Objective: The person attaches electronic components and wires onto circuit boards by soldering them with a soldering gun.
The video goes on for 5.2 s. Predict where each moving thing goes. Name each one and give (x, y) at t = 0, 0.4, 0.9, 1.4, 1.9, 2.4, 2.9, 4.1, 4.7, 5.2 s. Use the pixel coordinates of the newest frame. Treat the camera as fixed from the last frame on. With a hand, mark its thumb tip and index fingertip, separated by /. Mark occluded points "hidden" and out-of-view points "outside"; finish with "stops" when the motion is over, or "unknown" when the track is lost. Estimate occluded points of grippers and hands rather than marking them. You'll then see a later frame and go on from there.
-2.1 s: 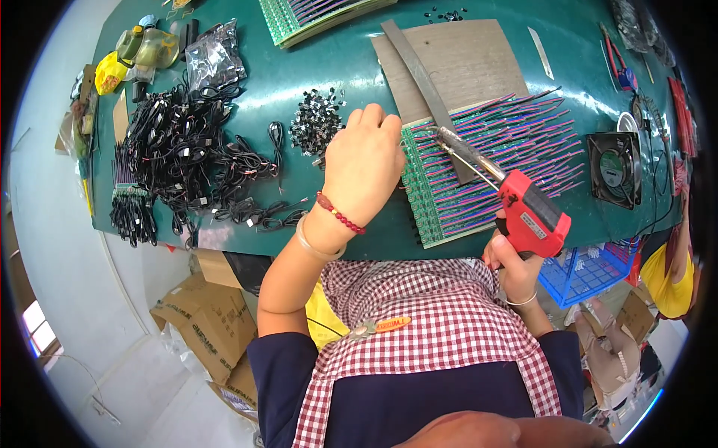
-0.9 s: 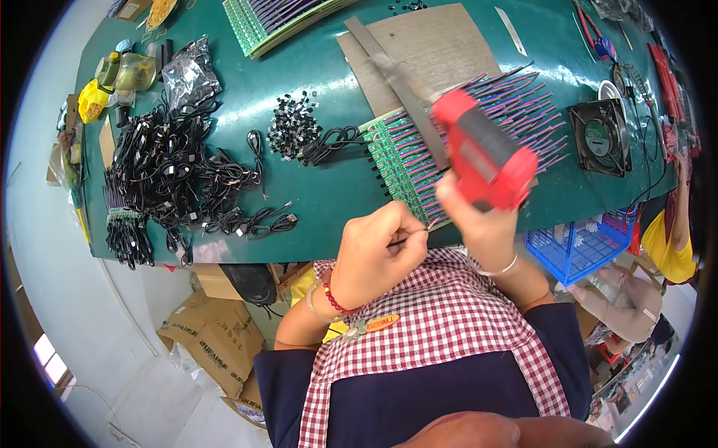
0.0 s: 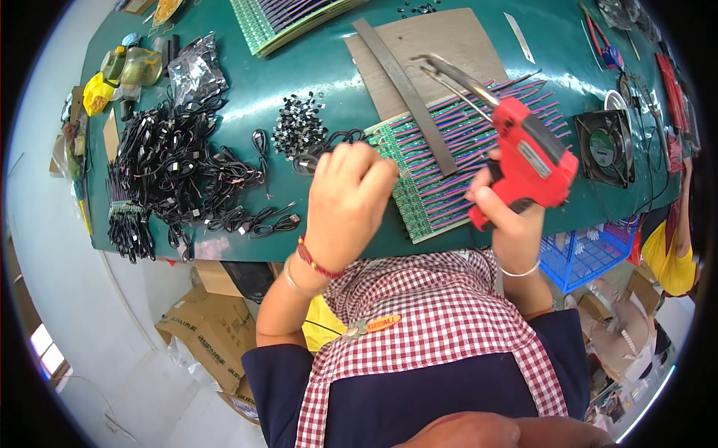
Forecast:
red soldering gun: (523, 148) (505, 195) (497, 201) (499, 204) (496, 206) (502, 207) (502, 207) (500, 216) (495, 214) (507, 211)
coiled black USB cable: (375, 171) (363, 133) (369, 126) hidden hidden hidden hidden hidden hidden hidden
left hand: (386, 178)/(388, 174) (369, 150)/(370, 144) (368, 146)/(374, 144) (373, 144)/(371, 142) stops
right hand: (480, 189)/(491, 154) (488, 228)/(485, 205) (477, 236)/(480, 218) (477, 240)/(481, 225) (474, 241)/(478, 222) (480, 241)/(482, 227) (479, 241)/(483, 226) (477, 248)/(479, 235) (477, 246)/(481, 220) (481, 242)/(485, 231)

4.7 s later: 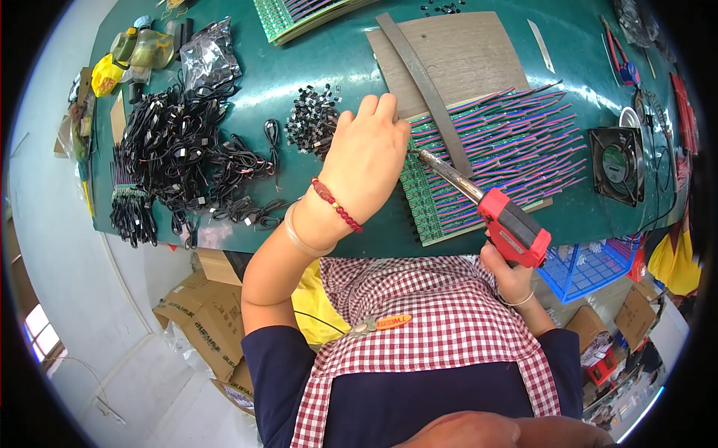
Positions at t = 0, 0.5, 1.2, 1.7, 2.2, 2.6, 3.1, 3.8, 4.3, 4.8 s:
red soldering gun: (505, 221) (517, 220) (545, 202) (535, 188) (479, 167) (484, 165) (510, 155) (523, 162) (520, 217) (510, 221)
coiled black USB cable: (269, 221) (269, 221) (295, 215) (365, 216) (357, 220) (397, 242) (400, 237) (390, 213) (377, 136) (378, 133)
coiled black USB cable: (260, 212) (260, 212) (307, 219) (349, 226) (342, 228) (333, 231) (333, 231) (333, 231) hidden hidden
left hand: (391, 142)/(392, 140) (394, 141)/(392, 140) (284, 214)/(277, 194) (370, 221)/(360, 204) (376, 212)/(364, 208) (418, 230)/(410, 224) (423, 221)/(415, 224) (407, 200)/(402, 198) (392, 155)/(390, 151) (393, 154)/(391, 150)
right hand: (484, 251)/(491, 226) (489, 248)/(494, 237) (514, 229)/(517, 201) (494, 224)/(505, 186) (443, 214)/(448, 190) (441, 214)/(447, 192) (465, 204)/(473, 164) (476, 207)/(487, 168) (500, 246)/(502, 222) (488, 251)/(492, 240)

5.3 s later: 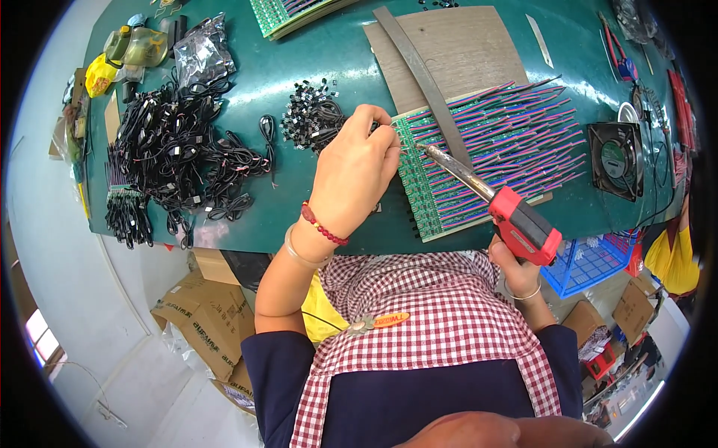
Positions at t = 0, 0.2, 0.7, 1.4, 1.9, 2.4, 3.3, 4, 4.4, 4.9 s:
red soldering gun: (515, 220) (515, 220) (512, 225) (518, 223) (534, 209) (529, 188) (505, 189) (495, 172) (477, 180) (518, 171)
coiled black USB cable: (375, 127) (375, 127) (379, 128) (381, 130) (349, 156) stops
coiled black USB cable: hidden hidden hidden hidden (363, 207) (391, 193) (427, 252) (386, 246) (413, 246) (387, 211)
right hand: (490, 250)/(494, 239) (490, 249)/(494, 239) (490, 251)/(492, 245) (490, 251)/(493, 241) (504, 238)/(505, 209) (483, 229)/(499, 182) (458, 241)/(469, 195) (455, 218)/(460, 196) (446, 222)/(459, 193) (476, 208)/(485, 171)

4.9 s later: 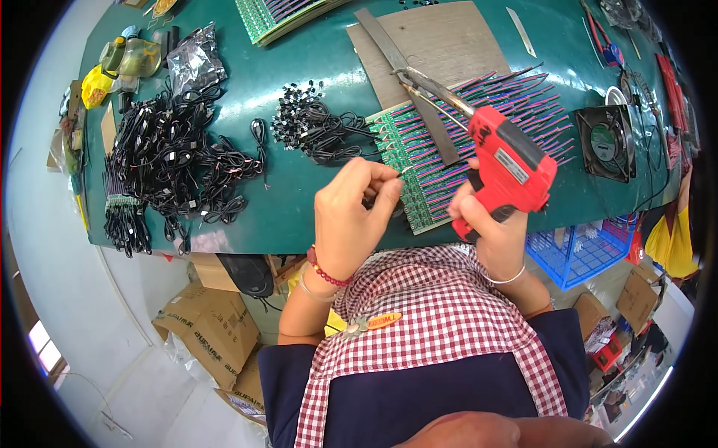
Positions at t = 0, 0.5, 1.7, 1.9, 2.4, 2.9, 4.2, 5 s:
red soldering gun: (504, 157) (512, 207) (504, 215) (499, 216) (503, 215) (509, 215) (502, 222) (500, 223)
coiled black USB cable: (371, 198) (365, 138) hidden hidden hidden hidden (364, 138) (366, 140)
left hand: (393, 182)/(388, 179) (380, 155)/(376, 156) (377, 150)/(373, 151) unknown
right hand: (464, 197)/(471, 160) (492, 236)/(493, 211) (483, 249)/(484, 229) (479, 248)/(481, 231) (481, 248)/(483, 232) (483, 245)/(485, 232) (482, 251)/(483, 234) (478, 254)/(478, 240)

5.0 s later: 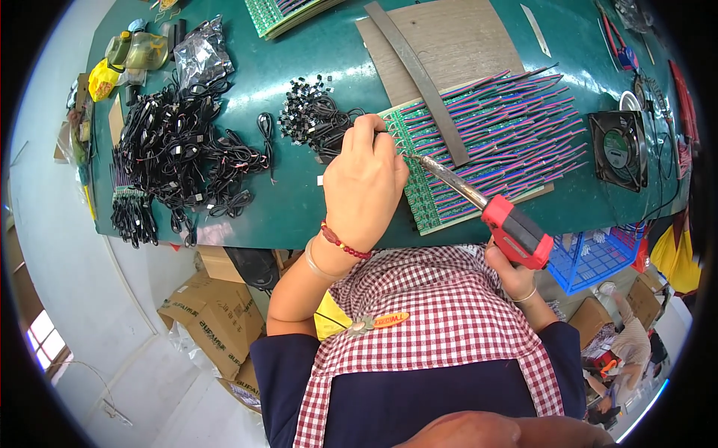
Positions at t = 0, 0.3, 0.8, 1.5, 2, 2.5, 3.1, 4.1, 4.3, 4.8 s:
red soldering gun: (508, 226) (513, 228) (519, 226) (506, 229) (509, 230) (512, 228) (547, 211) (496, 182) (509, 170) (524, 178)
coiled black USB cable: (375, 137) (378, 136) (382, 136) (382, 135) (381, 135) (383, 135) (367, 176) (367, 176) (367, 176) hidden
coiled black USB cable: (266, 131) (266, 131) (266, 131) (266, 131) (266, 131) (266, 131) hidden (413, 216) (428, 240) hidden
left hand: (390, 156)/(387, 156) (392, 155)/(389, 154) (393, 153)/(392, 154) (393, 153)/(393, 150) (393, 151)/(392, 150) (392, 150)/(393, 149) (297, 130)/(286, 124) (396, 217)/(379, 200) (437, 238)/(432, 234) (388, 172)/(384, 171)
right hand: (485, 257)/(485, 242) (490, 252)/(492, 247) (495, 251)/(500, 228) (484, 254)/(486, 243) (483, 257)/(485, 241) (485, 255)/(487, 245) (520, 236)/(519, 209) (445, 225)/(451, 206) (450, 214)/(468, 169) (485, 213)/(492, 180)

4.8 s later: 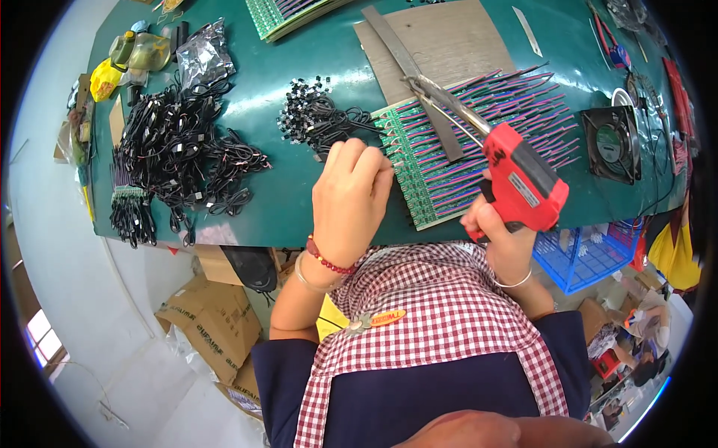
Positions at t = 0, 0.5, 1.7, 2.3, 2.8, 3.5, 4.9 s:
red soldering gun: (516, 172) (511, 224) (479, 191) (531, 201) (507, 224) (499, 226) (522, 223)
coiled black USB cable: hidden hidden (385, 225) (372, 139) (376, 142) hidden hidden
left hand: (384, 169)/(379, 168) (388, 167)/(387, 166) (431, 234)/(430, 231) (388, 158)/(384, 154) (387, 162)/(384, 151) (385, 161)/(388, 147) (396, 151)/(398, 150)
right hand: (478, 207)/(485, 175) (488, 250)/(491, 230) (464, 239)/(467, 211) (509, 232)/(507, 202) (486, 255)/(487, 241) (482, 255)/(484, 241) (499, 247)/(501, 220)

